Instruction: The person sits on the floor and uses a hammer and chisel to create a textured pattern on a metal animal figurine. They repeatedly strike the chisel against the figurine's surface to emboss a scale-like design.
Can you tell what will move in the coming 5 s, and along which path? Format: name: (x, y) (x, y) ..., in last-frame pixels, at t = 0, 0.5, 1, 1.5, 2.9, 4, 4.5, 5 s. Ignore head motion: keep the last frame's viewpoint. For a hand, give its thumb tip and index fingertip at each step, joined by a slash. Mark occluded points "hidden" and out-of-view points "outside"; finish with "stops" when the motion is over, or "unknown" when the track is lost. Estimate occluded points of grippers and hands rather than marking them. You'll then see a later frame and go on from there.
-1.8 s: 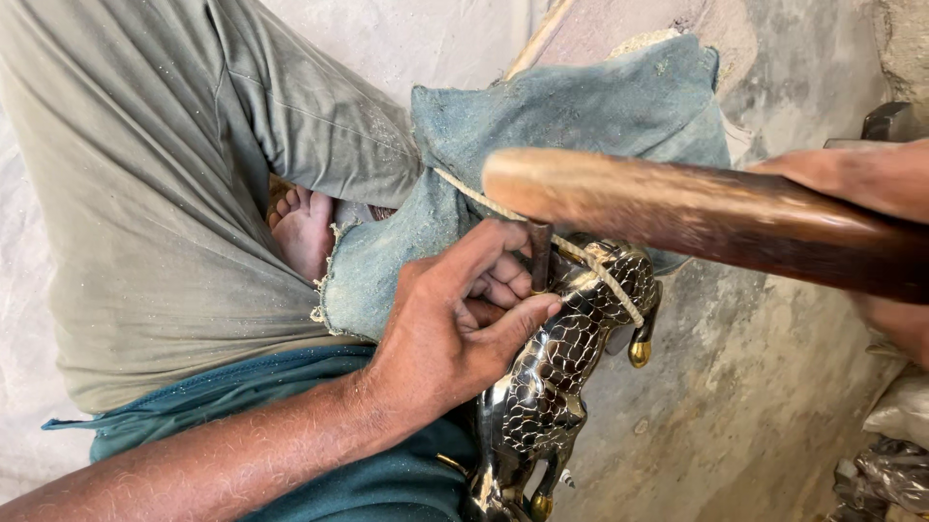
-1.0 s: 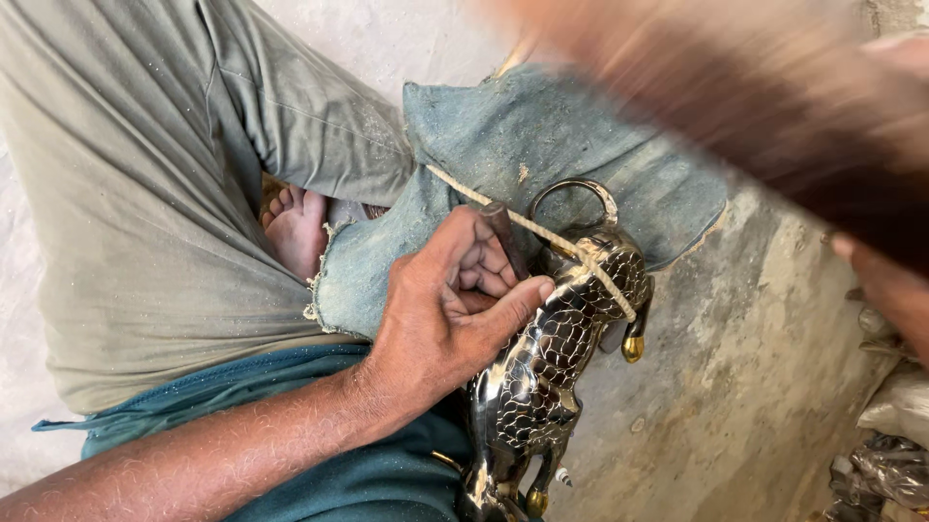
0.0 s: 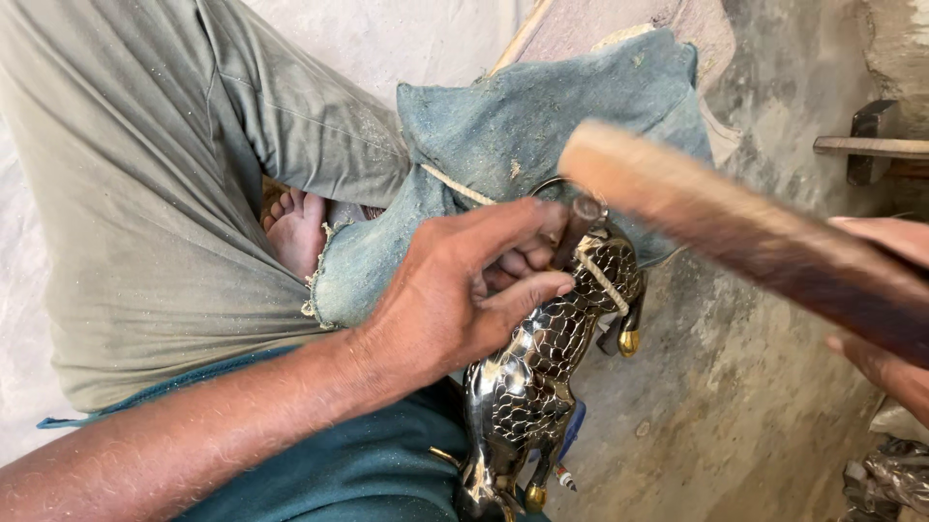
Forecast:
wooden mallet stick: (777, 246) (802, 397) (856, 466) (854, 354) (765, 144) (732, 191) (754, 244) (820, 289)
small metal chisel: (573, 236) (630, 305) (629, 317) (614, 291) (557, 241) (525, 239) (567, 250) (615, 257)
left hand: (572, 293)/(576, 223) (589, 335)/(658, 286) (574, 334)/(645, 301) (579, 324)/(626, 277) (558, 293)/(553, 217) (554, 276)/(518, 251) (573, 294)/(562, 237) (590, 303)/(619, 236)
right hand: (824, 304)/(834, 267) (703, 453)/(730, 435) (740, 462)/(770, 453) (777, 422)/(811, 429) (804, 313)/(833, 296) (798, 318)/(825, 293) (798, 340)/(824, 311) (795, 402)/(824, 376)

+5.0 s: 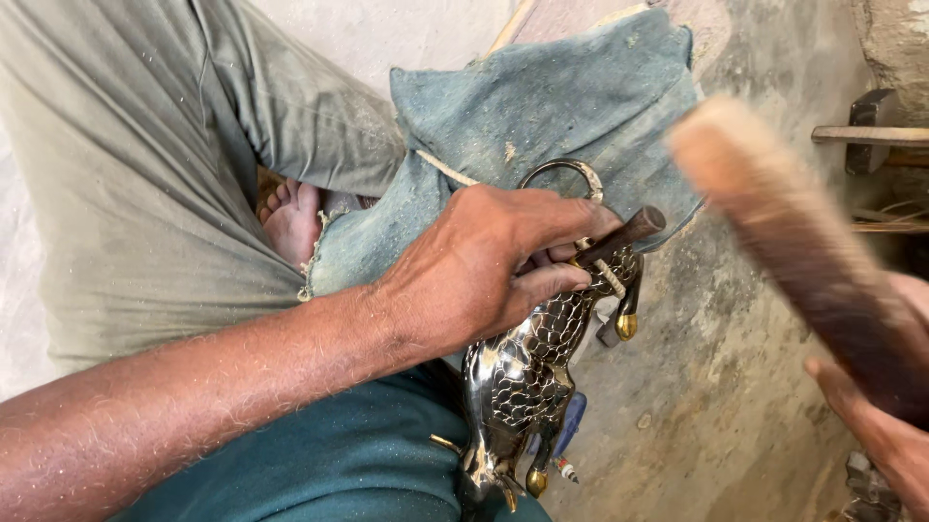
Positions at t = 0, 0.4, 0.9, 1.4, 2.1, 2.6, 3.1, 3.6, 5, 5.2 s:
wooden mallet stick: (820, 276) (851, 441) (725, 400) (790, 422) (801, 321) (830, 511) (871, 432) (789, 300) (899, 404) (837, 329)
small metal chisel: (613, 242) (634, 281) (646, 311) (642, 313) (607, 239) (627, 269) (631, 271) (612, 241) (626, 249) (622, 234)
left hand: (588, 290)/(616, 222) (607, 321)/(665, 265) (588, 315)/(674, 299) (595, 320)/(652, 296) (580, 283)/(617, 208) (598, 299)/(657, 243) (598, 297)/(663, 244) (590, 281)/(624, 217) (592, 289)/(622, 227) (602, 281)/(642, 212)
right hand: (796, 389)/(825, 363) (763, 418)/(797, 418) (662, 442)/(697, 435) (712, 440)/(742, 451) (770, 392)/(823, 368) (840, 438)/(867, 424) (741, 441)/(778, 436) (777, 379)/(824, 307) (782, 392)/(817, 352) (779, 398)/(815, 366)

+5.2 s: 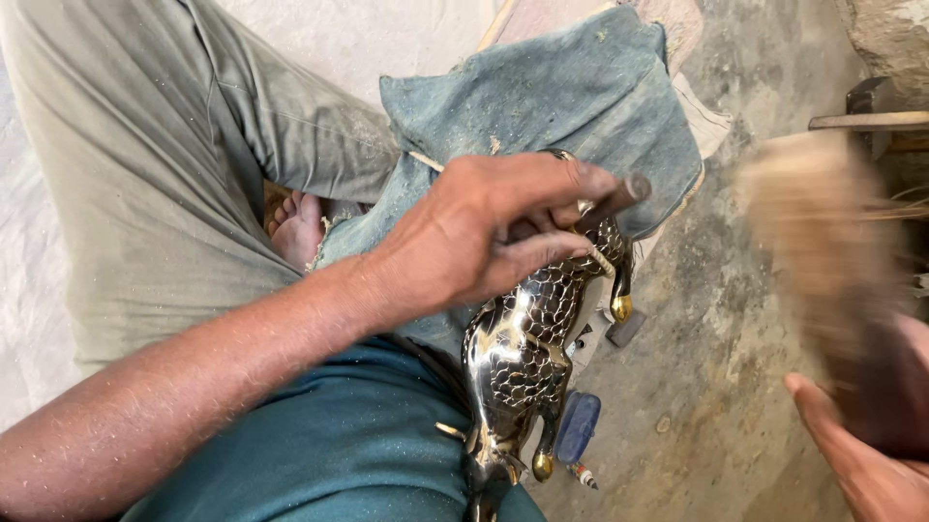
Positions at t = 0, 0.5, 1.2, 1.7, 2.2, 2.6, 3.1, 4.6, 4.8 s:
wooden mallet stick: (842, 304) (794, 354) (920, 391) (767, 347) (810, 405) (717, 409) (498, 379) stops
small metal chisel: (605, 209) (616, 251) (613, 224) (624, 262) (626, 294) (530, 242) (419, 183) hidden (382, 277)
metal bull figurine: (525, 334) (525, 334) (525, 334) (525, 334) (525, 334) (525, 334) (525, 334) (466, 306) (535, 321)
thin beige rope: (428, 161) (428, 161) (428, 161) (428, 161) (428, 161) (428, 161) (428, 161) (489, 289) (453, 280)
left hand: (591, 257)/(623, 186) (580, 271)/(638, 220) (586, 262)/(621, 195) (593, 289)/(644, 244) (578, 302)/(637, 286) (557, 142)/(607, 124) (430, 228)/(430, 189) (457, 326)/(466, 286) (440, 353)/(415, 259)
right hand: (791, 381)/(826, 346) (772, 415)/(803, 375) (832, 398)/(849, 416) (767, 401)/(822, 361) (753, 441)/(784, 419) (607, 398)/(640, 384) (525, 403)/(538, 376) (425, 384)/(446, 337) (521, 337)/(538, 308)

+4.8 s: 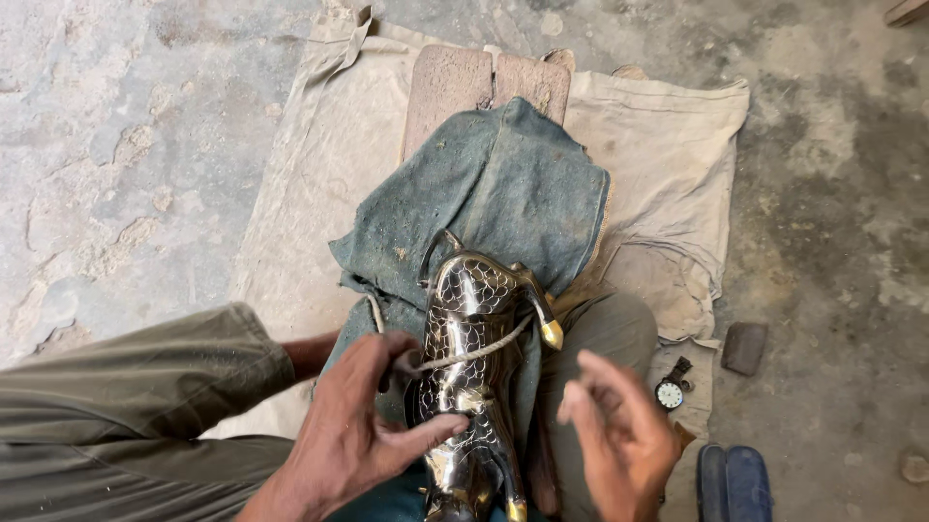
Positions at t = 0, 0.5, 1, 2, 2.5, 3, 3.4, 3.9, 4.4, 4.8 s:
small metal chisel: (386, 374) hidden hidden hidden (337, 287) (325, 197) (303, 294) (408, 184) (369, 230) (410, 135)
metal bull figurine: (472, 370) (465, 358) (504, 267) (515, 278) (514, 302) (466, 268) (474, 302) (461, 330) stops
thin beige rope: (457, 358) (445, 327) (492, 272) (347, 346) (401, 304) hidden hidden hidden (339, 273) (339, 273)
blue-green cloth pad: (479, 218) (479, 218) (479, 218) (479, 218) (479, 218) (479, 218) (479, 218) (496, 246) (516, 280) (530, 209)
left hand: (456, 428)/(417, 351) (471, 455)/(402, 332) (447, 308)/(432, 254) (372, 350)/(360, 344) (373, 297)/(370, 292) (357, 194)/(373, 205) (352, 271)/(359, 279) (441, 214)/(442, 194) (419, 248)/(405, 231) (456, 152)/(437, 144)
right hand: (568, 393)/(581, 358) (548, 279)/(539, 248) (636, 232)/(641, 210) (612, 273)/(644, 232) (594, 328)/(632, 282) (546, 339)/(599, 291) (587, 377)/(594, 346) (606, 266)/(620, 242) (629, 305)/(635, 294) (659, 191)/(670, 183)

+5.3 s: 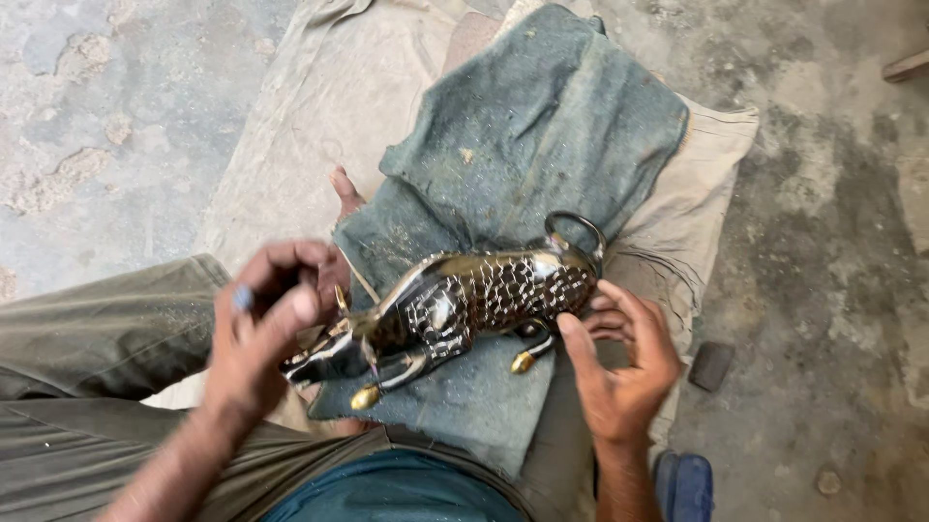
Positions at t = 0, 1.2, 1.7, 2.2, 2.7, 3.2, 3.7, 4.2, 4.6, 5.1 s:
wooden mallet stick: hidden hidden hidden hidden hidden (534, 442) (679, 390) (721, 304) (663, 331) (673, 336)
small metal chisel: (244, 302) (395, 186) (370, 242) (394, 251) (397, 231) (501, 151) (519, 213) (520, 237) (526, 245) (529, 249)
metal bull figurine: (464, 300) (498, 277) (516, 300) (529, 298) (529, 302) (529, 310) stops
blue-green cloth pad: (508, 203) (508, 203) (508, 203) (512, 217) (543, 208) stops
left hand: (320, 304)/(327, 254) (422, 201)/(401, 185) (412, 256)/(416, 238) (429, 269)/(436, 252) (420, 246)/(427, 234) (485, 195)/(488, 179) (497, 248)/(513, 225) (501, 265)/(540, 222) (501, 275)/(533, 240) (501, 278)/(537, 239)
right hand: (579, 318)/(606, 284) (583, 340)/(606, 311) (637, 176)/(660, 136) (511, 96)/(564, 21) (705, 209)/(711, 202) (543, 305)/(554, 283) (637, 422)/(660, 394) (665, 382)/(682, 338) (654, 412)/(663, 369) (667, 415)/(677, 371)

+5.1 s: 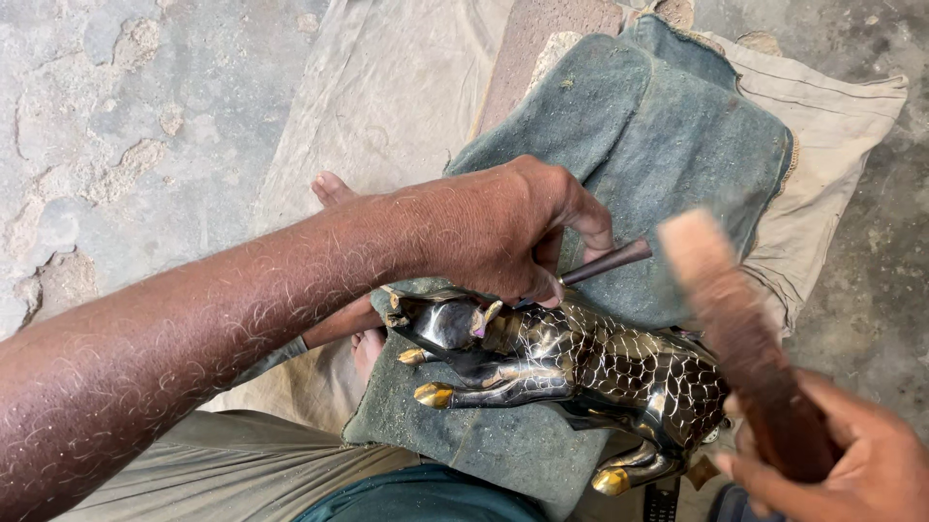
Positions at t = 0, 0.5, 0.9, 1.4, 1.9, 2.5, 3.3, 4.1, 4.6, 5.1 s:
wooden mallet stick: (752, 355) (835, 335) (812, 335) (785, 355) (758, 356) (744, 368) (749, 382) (904, 460) (887, 494) (782, 123)
small metal chisel: (589, 270) (595, 275) (591, 276) (596, 282) (595, 274) (599, 290) (602, 297) (603, 310) (533, 221) (530, 230)
left hand: (555, 302)/(599, 257) (552, 306)/(606, 260) (549, 309)/(594, 272) (552, 306)/(596, 271) (567, 312)/(611, 261) (554, 317)/(603, 275) (555, 323)/(599, 287) (551, 326)/(595, 315) (533, 257)/(515, 234) (534, 270)/(526, 220)
right hand: (737, 448)/(753, 399) (736, 451)/(753, 401) (735, 464)/(753, 412) (726, 469)/(748, 422) (724, 469)/(749, 418) (720, 467)/(744, 414) (718, 475)/(744, 434) (739, 467)/(761, 437) (788, 428)/(828, 385) (776, 259)/(764, 189)

